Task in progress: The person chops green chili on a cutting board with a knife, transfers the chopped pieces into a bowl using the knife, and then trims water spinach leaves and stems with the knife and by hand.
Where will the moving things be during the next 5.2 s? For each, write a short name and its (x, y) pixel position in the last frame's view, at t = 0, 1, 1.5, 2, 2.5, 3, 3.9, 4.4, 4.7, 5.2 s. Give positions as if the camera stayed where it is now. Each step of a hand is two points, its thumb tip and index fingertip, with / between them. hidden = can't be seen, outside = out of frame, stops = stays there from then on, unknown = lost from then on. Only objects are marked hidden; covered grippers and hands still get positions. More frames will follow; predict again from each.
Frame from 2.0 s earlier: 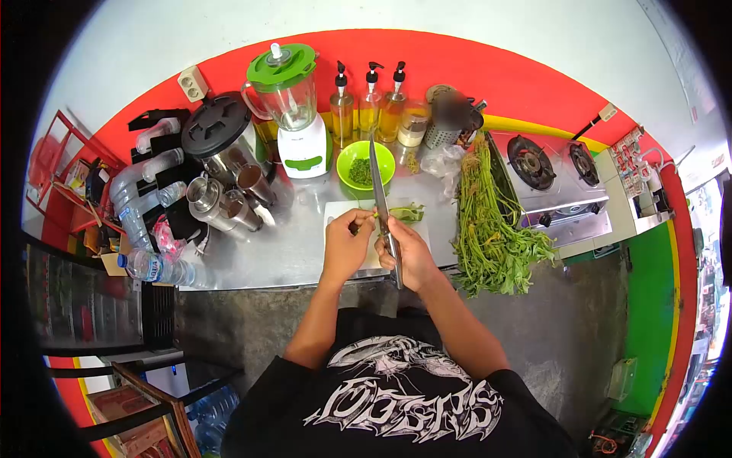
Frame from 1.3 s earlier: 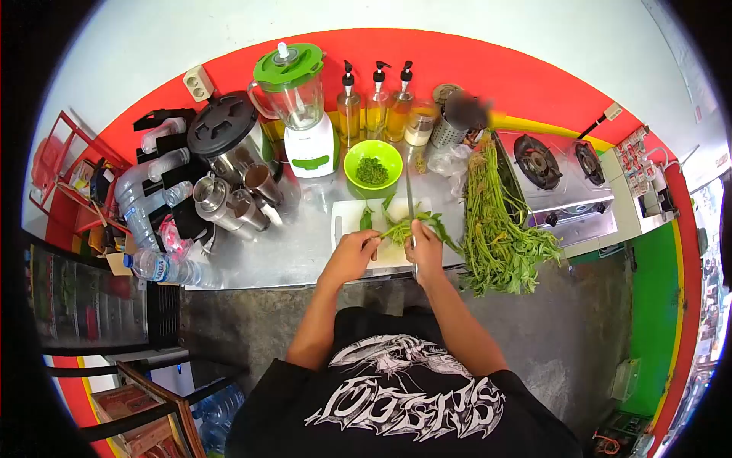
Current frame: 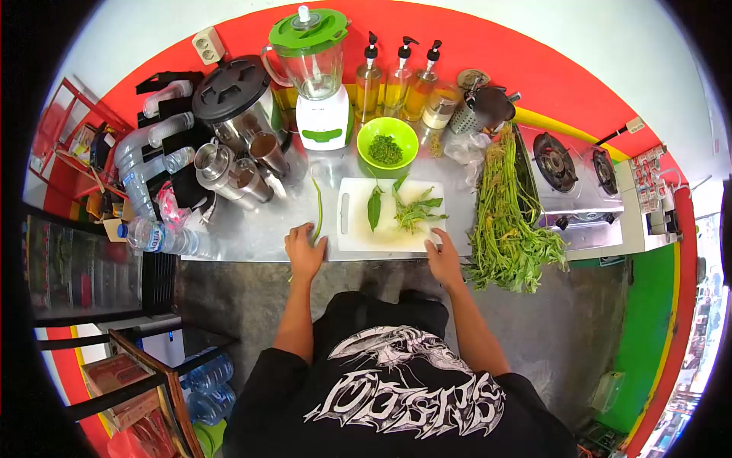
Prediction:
kitchen knife with black handle: (430, 235) (379, 208) (392, 216) (434, 194) (419, 223) (407, 225) (425, 227) (454, 232) (435, 230) (408, 227)
water spinach stem: (319, 218) (319, 215) (310, 206) (387, 216) (393, 232) (394, 232) (398, 219) (419, 213) (405, 227) (399, 230)
small bunch of water spinach leaves: (412, 211) (364, 210) (373, 201) stops
left hand: (321, 241)/(311, 225) (317, 246)/(312, 234) (305, 234)/(302, 230) (363, 236)/(361, 231) (378, 243)/(379, 236) (377, 243)/(379, 236) (383, 229)/(385, 220) (413, 226)/(413, 216) (383, 227)/(383, 221) (379, 244)/(379, 236)
right hand: (428, 244)/(434, 230) (376, 229)/(381, 216) (392, 240)/(400, 226) (424, 224)/(427, 215) (423, 255)/(428, 235) (423, 261)/(422, 237) (429, 260)/(435, 236) (454, 267)/(464, 245) (441, 263)/(446, 240) (422, 264)/(422, 242)

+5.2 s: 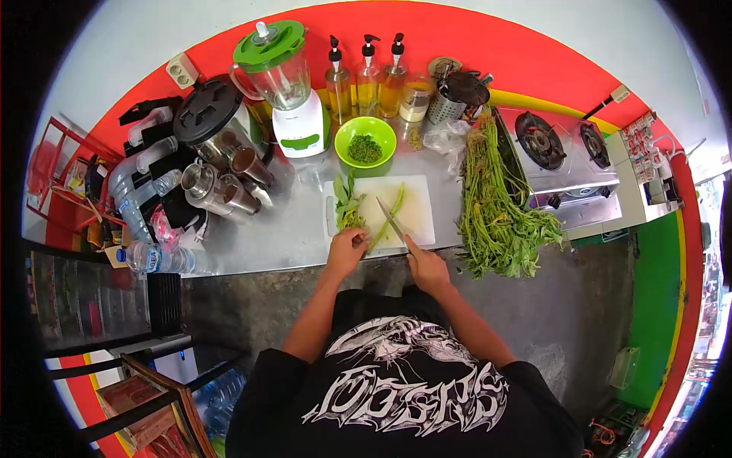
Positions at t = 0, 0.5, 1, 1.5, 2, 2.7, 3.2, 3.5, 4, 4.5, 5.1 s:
kitchen knife with black handle: (392, 222) (393, 225) (390, 217) (375, 201) (368, 222) (351, 216) (342, 229) (342, 231) (349, 225) (348, 220) (343, 235)
water spinach stem: (384, 227) (386, 226) (357, 230) (348, 198) (350, 205) (348, 207) (345, 216) (346, 217) (351, 225) (355, 225) (362, 242)
left hand: (366, 243)/(365, 235) (378, 244)/(375, 240) (364, 231)/(362, 230) (359, 212)/(356, 198) (357, 221)/(364, 207) (355, 226)/(363, 209) (348, 235)/(356, 219) (350, 239)/(357, 224) (354, 239)/(363, 231) (354, 237)/(368, 221) (349, 227)/(355, 226)
right hand: (410, 258)/(407, 236) (410, 261)/(406, 237) (403, 246)/(407, 222) (394, 234)/(392, 217) (383, 249)/(375, 229) (377, 255)/(375, 232) (373, 264)/(372, 240) (373, 268)/(371, 243) (376, 265)/(370, 245) (380, 262)/(374, 243) (376, 268)/(372, 245)

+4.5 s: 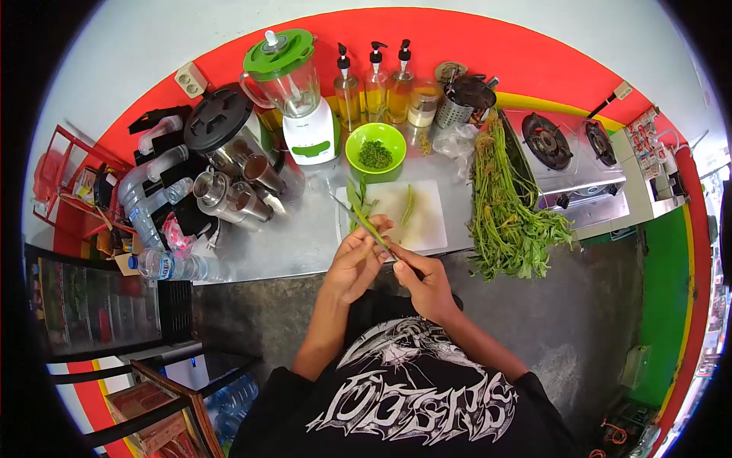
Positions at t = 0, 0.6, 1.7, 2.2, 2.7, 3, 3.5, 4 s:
kitchen knife with black handle: (364, 224) (359, 239) (374, 237) (363, 231) (362, 231) (355, 237) (372, 240) (382, 240)
water spinach stem: (371, 229) (377, 246) (380, 243) (378, 243) (378, 246) (370, 244) (377, 245) (393, 255)
left hand: (370, 240)/(383, 225) (364, 231)/(370, 230) (365, 231)/(370, 231) (362, 229)/(369, 229) (363, 230)/(367, 231) (348, 228)/(353, 226) (357, 224)/(365, 225) (374, 231)/(379, 232)

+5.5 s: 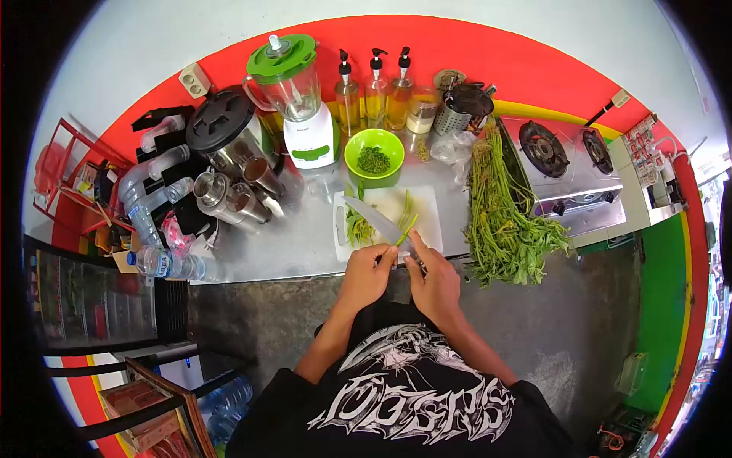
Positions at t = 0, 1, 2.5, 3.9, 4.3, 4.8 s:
kitchen knife with black handle: (382, 226) (418, 215) (424, 199) (399, 220) (397, 223) (394, 231)
water spinach stem: (406, 232) (400, 237) (416, 223) (387, 195) (382, 199) (386, 220)
left hand: (396, 250)/(392, 264) (391, 263)/(394, 262) (422, 240)/(419, 236) (401, 215)/(400, 205) (399, 225)/(398, 213) (387, 219)/(392, 235)
right hand: (410, 262)/(415, 233) (402, 246)/(402, 245) (421, 227)/(420, 228) (424, 244)/(415, 224) (423, 246)/(412, 224) (415, 258)/(401, 233)

